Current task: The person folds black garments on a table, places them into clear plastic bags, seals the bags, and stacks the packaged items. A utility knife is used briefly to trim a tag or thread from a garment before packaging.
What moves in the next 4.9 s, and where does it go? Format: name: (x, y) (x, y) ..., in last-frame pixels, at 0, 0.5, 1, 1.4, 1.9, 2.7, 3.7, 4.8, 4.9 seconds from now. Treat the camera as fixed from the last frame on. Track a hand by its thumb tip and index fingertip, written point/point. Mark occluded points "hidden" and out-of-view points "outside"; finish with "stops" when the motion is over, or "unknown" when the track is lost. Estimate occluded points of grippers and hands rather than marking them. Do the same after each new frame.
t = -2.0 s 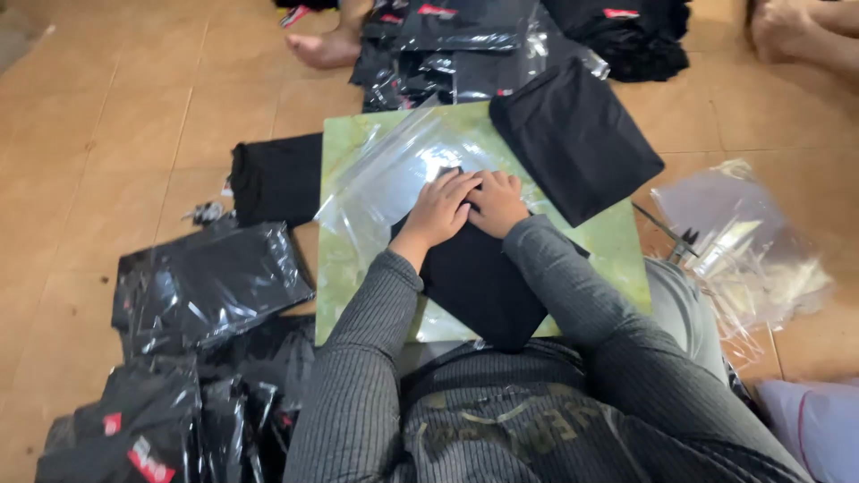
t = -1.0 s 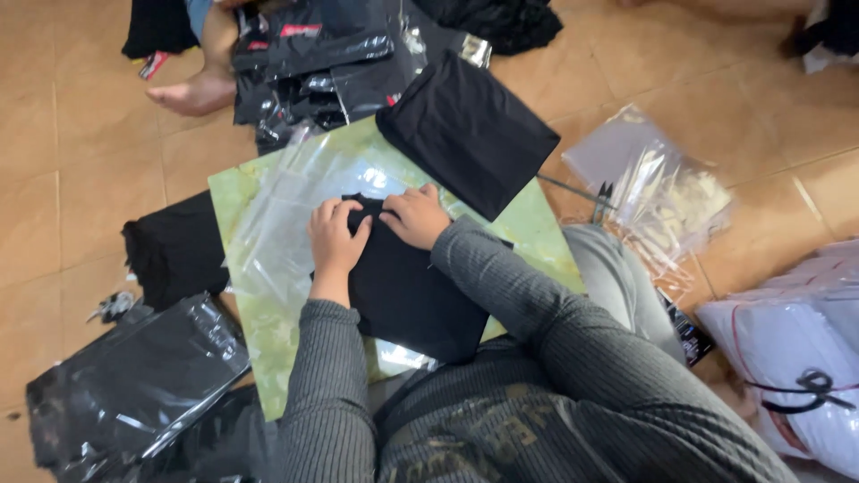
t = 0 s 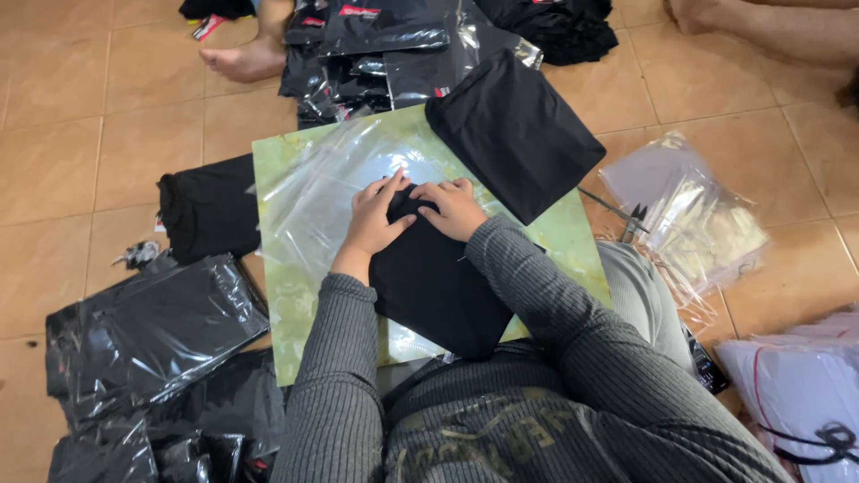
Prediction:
folded black garment: (438, 278) (441, 268) (437, 273) (425, 269) (433, 263) (430, 259) (432, 259) (429, 267) (427, 268)
left hand: (414, 217)/(400, 168) (394, 192)/(385, 164) (381, 188)/(388, 173) (375, 274)/(355, 244) (355, 272)/(341, 273) (350, 254)/(350, 251) (350, 254)/(350, 250) (353, 245)/(346, 233) (356, 243)/(348, 232)
right hand: (420, 208)/(415, 196) (434, 191)/(429, 196) (407, 218)/(394, 185) (400, 220)/(391, 185) (434, 213)/(449, 184) (425, 214)/(433, 182) (428, 221)/(431, 188) (386, 253)/(386, 239) (386, 287)/(384, 245)

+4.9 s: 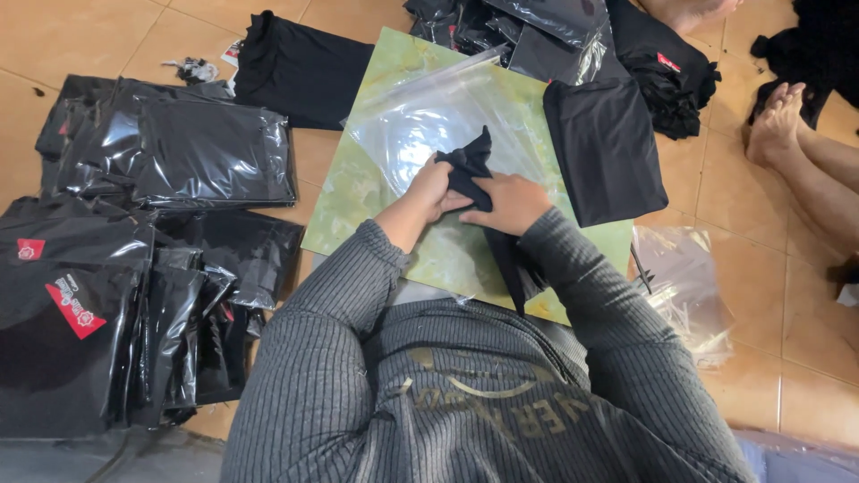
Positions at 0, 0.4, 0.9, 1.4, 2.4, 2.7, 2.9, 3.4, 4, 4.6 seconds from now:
folded black garment: (497, 219) (541, 207) (558, 252) (542, 244) (576, 229) (574, 234) (571, 235) (536, 260) (522, 271) (505, 264)
clear plastic bag: hidden (444, 195) (451, 176) (451, 163) (462, 167) (463, 168) (461, 168) (456, 160) (475, 156) (486, 161)
left hand: (454, 163)/(441, 153) (473, 169)/(456, 121) (497, 149)/(510, 131) (499, 182)/(505, 170) (472, 190)/(464, 153) (480, 216)/(465, 203) (479, 206)/(464, 205) (476, 194)/(468, 200) (495, 187)/(490, 187) (547, 224)/(538, 223)
right hand: (458, 214)/(467, 181) (546, 166)/(545, 157) (554, 206)/(541, 195) (555, 207)/(554, 190) (582, 204)/(581, 189) (584, 198)/(581, 186) (580, 201)/(577, 188) (536, 210)/(531, 213) (514, 219)/(510, 211) (507, 227)/(501, 211)

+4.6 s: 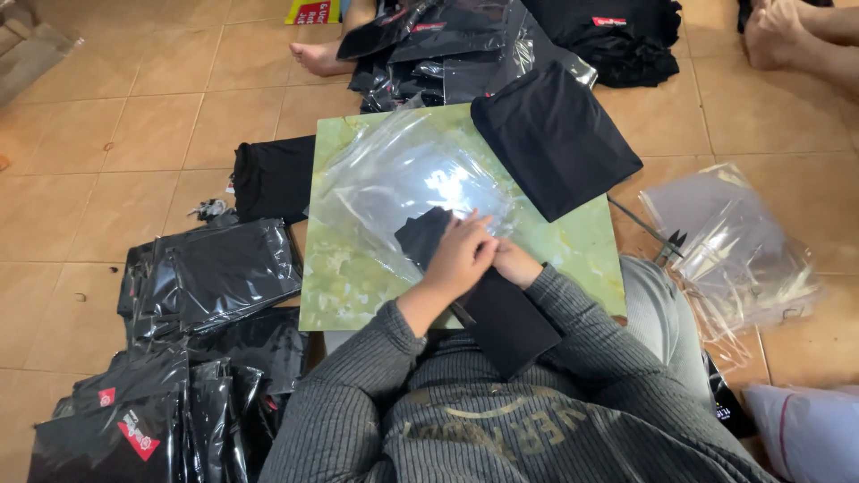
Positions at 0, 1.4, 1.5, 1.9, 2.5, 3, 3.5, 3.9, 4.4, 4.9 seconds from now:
folded black garment: (481, 290) (452, 240) (447, 239) (446, 240) (446, 236) (441, 233) (448, 228) (445, 230) (452, 230) (454, 240)
clear plastic bag: (419, 208) (409, 198) (411, 198) (416, 196) (416, 193) (409, 190) (413, 190) (412, 194) (415, 193) (427, 191)
left hand: (497, 242)/(491, 244) (375, 216)/(385, 216) (389, 213)/(386, 212) (395, 226)/(391, 218) (392, 224)/(394, 217) (378, 218)/(395, 218) (375, 221)/(398, 217) (388, 214)/(394, 213) (385, 218)/(390, 217) (397, 222)/(397, 217)
right hand: (467, 256)/(461, 242) (460, 229)/(438, 195) (457, 237)/(442, 205) (440, 242)/(429, 219) (427, 227)/(420, 196) (404, 209)/(418, 166) (392, 216)/(396, 212) (398, 225)/(400, 197) (397, 209)/(413, 167) (516, 225)/(517, 210)

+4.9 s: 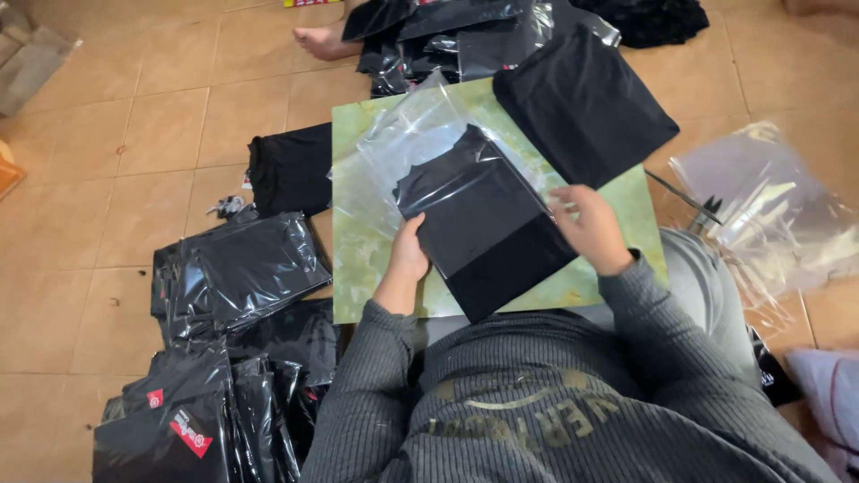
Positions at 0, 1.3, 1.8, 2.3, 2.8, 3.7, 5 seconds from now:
folded black garment: (483, 225) (477, 230) (479, 232) (478, 235) (472, 210) (461, 215) (450, 176)
clear plastic bag: (452, 177) (464, 186) (464, 186) (463, 187) (466, 189) (461, 215) (451, 180)
left hand: (424, 211)/(422, 206) (423, 282)/(424, 284) (424, 279)/(426, 281) (420, 282)/(425, 283) (421, 283)/(427, 286) (430, 298)/(428, 303) (440, 267)/(426, 256)
right hand: (550, 207)/(550, 190) (550, 240)/(542, 247) (551, 244)/(543, 251) (549, 246)/(544, 255) (560, 247)/(550, 256) (548, 266)/(545, 272) (462, 283)/(467, 278)

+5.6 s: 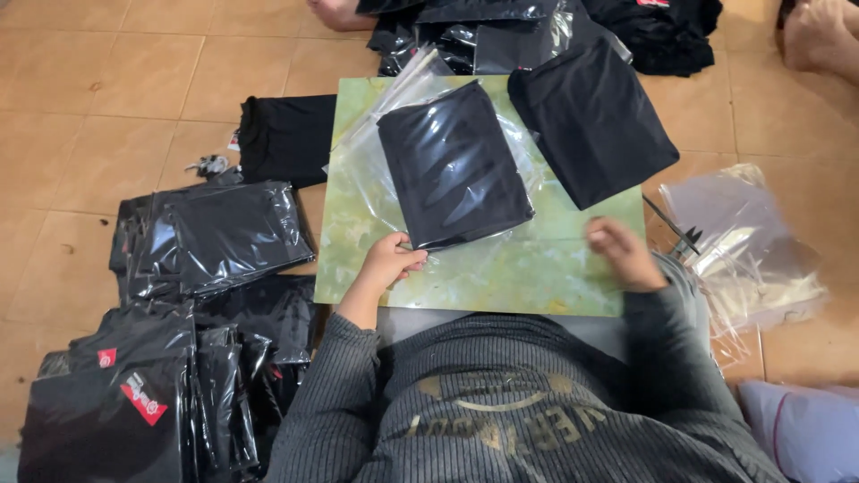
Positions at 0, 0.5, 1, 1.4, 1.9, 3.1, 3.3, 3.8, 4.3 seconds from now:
folded black garment: (455, 168) (454, 162) (454, 165) (454, 171) (455, 166) (463, 184) (459, 163) stops
clear plastic bag: (456, 172) (455, 166) (455, 169) (455, 175) (456, 170) (465, 189) (459, 167) stops
left hand: (425, 254)/(412, 241) (424, 251)/(414, 239) (425, 251)/(411, 236) (425, 253)/(415, 241) (429, 251)/(418, 238) (432, 268)/(424, 275) (418, 244)/(416, 253) (404, 252)/(405, 246) (416, 259)/(417, 249)
right hand: (592, 233)/(584, 231) (741, 299)/(733, 300) (773, 296)/(820, 286) (716, 255)/(708, 241) (729, 283)/(739, 302) (547, 241)/(550, 251) (538, 227)/(539, 233) (539, 241)/(535, 228) (530, 239)/(526, 234)

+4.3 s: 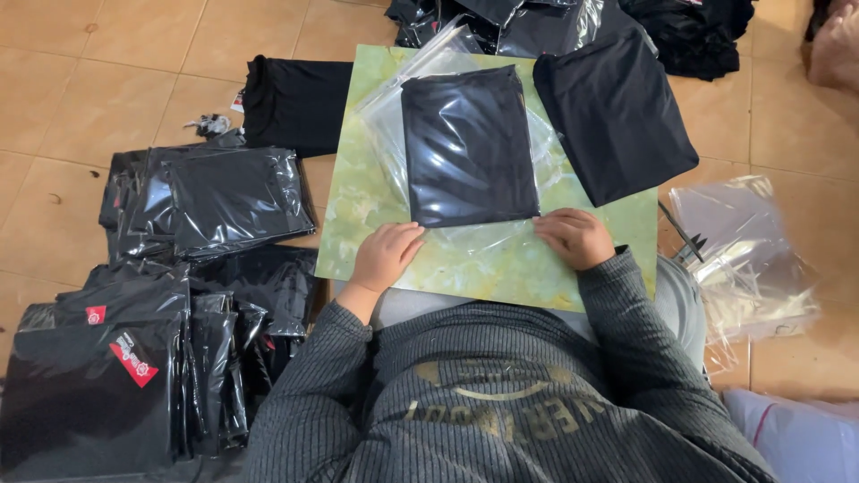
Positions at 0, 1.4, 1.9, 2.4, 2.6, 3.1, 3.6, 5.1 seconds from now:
folded black garment: (470, 148) (471, 148) (472, 147) (470, 144) (469, 144) (470, 146) (469, 146) (489, 153)
clear plastic bag: (470, 152) (471, 148) (472, 147) (470, 144) (469, 144) (470, 146) (469, 146) (489, 153)
left hand: (419, 241)/(421, 232) (419, 213)/(413, 221) (419, 206)/(413, 217) (417, 203)/(412, 216) (417, 203)/(411, 212) (406, 206)/(402, 185) (472, 246)/(447, 196) (452, 235)/(432, 200)
right hand: (537, 232)/(534, 226) (545, 195)/(547, 203) (546, 194)/(549, 201) (543, 194)/(546, 198) (537, 195)/(544, 201) (550, 196)/(550, 183) (462, 245)/(461, 204) (483, 258)/(479, 252)

